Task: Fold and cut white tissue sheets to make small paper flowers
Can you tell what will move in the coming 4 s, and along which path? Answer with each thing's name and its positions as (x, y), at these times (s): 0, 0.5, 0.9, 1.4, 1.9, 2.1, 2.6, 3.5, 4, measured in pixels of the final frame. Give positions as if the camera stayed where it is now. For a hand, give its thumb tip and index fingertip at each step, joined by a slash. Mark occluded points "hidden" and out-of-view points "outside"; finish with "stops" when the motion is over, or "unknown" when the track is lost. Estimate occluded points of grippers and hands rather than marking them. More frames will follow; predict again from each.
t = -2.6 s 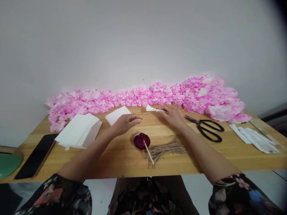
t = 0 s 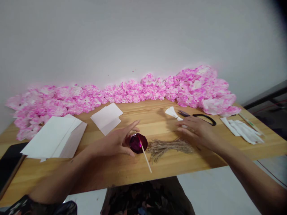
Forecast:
pleated white tissue bow: (176, 117) (157, 127) (148, 115) (142, 112) (144, 109) (141, 113) (141, 110) (144, 103) (145, 104)
bundle of brown twine pieces: (170, 147) (164, 147) (165, 143) stops
left hand: (135, 155)/(139, 120) (134, 133)/(133, 104) (147, 116)/(148, 109) (142, 112)/(142, 116) (142, 109)/(141, 114) (144, 109)/(144, 108) (144, 109)/(137, 108) (143, 108)/(143, 109) (142, 109)/(143, 113)
right hand: (179, 129)/(175, 127) (163, 136)/(165, 138) (155, 118)/(150, 113) (143, 112)/(146, 115) (149, 106)/(147, 108) (148, 107)/(145, 107) (147, 105)/(148, 106) (148, 109)/(142, 108) (147, 109)/(143, 111)

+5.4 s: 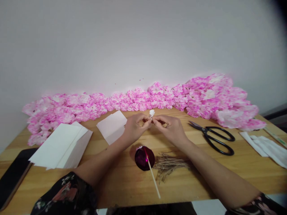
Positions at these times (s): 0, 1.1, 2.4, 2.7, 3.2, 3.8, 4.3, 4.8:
left hand: (150, 121)/(150, 124) (151, 122)/(149, 124) (153, 121)/(149, 121) stops
right hand: (154, 121)/(150, 123) (156, 116)/(154, 118) (156, 118)/(153, 119) (155, 118)/(153, 120) (152, 120)/(151, 120) (153, 120)/(151, 120) (154, 118)/(154, 120) (153, 120)/(152, 122)

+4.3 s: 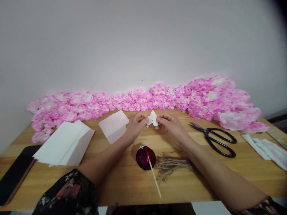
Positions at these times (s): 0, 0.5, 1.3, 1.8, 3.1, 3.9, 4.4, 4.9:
large white tissue sheet: (61, 143) (61, 143) (61, 143) (61, 143) (61, 143) (61, 143) (50, 142) (50, 142)
left hand: (149, 118)/(147, 120) (153, 120)/(149, 121) (151, 120)/(149, 122) (151, 119)/(148, 121) (151, 119)/(149, 122) (74, 139)/(67, 143) (53, 138)/(49, 140) unknown
right hand: (156, 118)/(156, 120) (155, 120)/(153, 122) (155, 121)/(153, 120) (157, 119)/(154, 121) (157, 117)/(156, 121) (161, 116)/(160, 115) stops

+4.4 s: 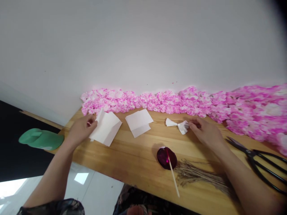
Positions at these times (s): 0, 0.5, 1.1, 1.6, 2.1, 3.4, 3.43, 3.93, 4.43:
pleated white tissue bow: (178, 125) (174, 124) (169, 123) stops
large white tissue sheet: (104, 125) (103, 125) (102, 124) (104, 124) (101, 121) (107, 122) (107, 122) (102, 120) (96, 111)
right hand: (189, 123)/(187, 121) (188, 123)/(187, 122) (196, 119)/(196, 116) (191, 120)/(192, 119) (191, 121)/(190, 120) (190, 122)/(189, 121) (189, 122)/(188, 121) (190, 121)/(189, 121) (190, 117)/(189, 110)

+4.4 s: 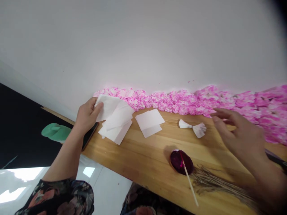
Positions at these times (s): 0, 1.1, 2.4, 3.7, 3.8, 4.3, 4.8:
large white tissue sheet: (111, 109) (113, 90) (157, 122) (162, 125) (162, 125) (162, 125) hidden
large white tissue sheet: hidden hidden hidden (137, 102) (132, 98) (155, 109) (163, 122)
left hand: (103, 104)/(103, 104) (97, 84)/(100, 86) (153, 130)/(152, 128) unknown
right hand: (209, 119)/(208, 111) (126, 86)/(128, 88) (169, 121)/(165, 118) (142, 97)/(142, 97) (136, 93)/(139, 94) (155, 105)/(159, 105) (177, 118)/(170, 113)

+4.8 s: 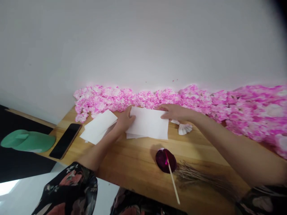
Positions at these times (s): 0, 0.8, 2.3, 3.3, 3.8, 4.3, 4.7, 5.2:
large white tissue sheet: (148, 122) (156, 121) (179, 124) stops
small white tissue square: hidden hidden (139, 118) (146, 113) (145, 110) (143, 117) stops
left hand: (134, 116)/(134, 106) (149, 118)/(150, 105) (130, 124)/(130, 126) (144, 115)/(146, 115) (145, 117)/(142, 121) (144, 113)/(140, 120) (149, 117)/(147, 124) (152, 121)/(149, 125)
right hand: (163, 117)/(156, 112) (160, 112)/(158, 110) (143, 129)/(138, 123) (150, 118)/(144, 116) (151, 109)/(147, 107) (173, 145)/(170, 145) (153, 125)/(153, 129) (155, 125)/(152, 130)

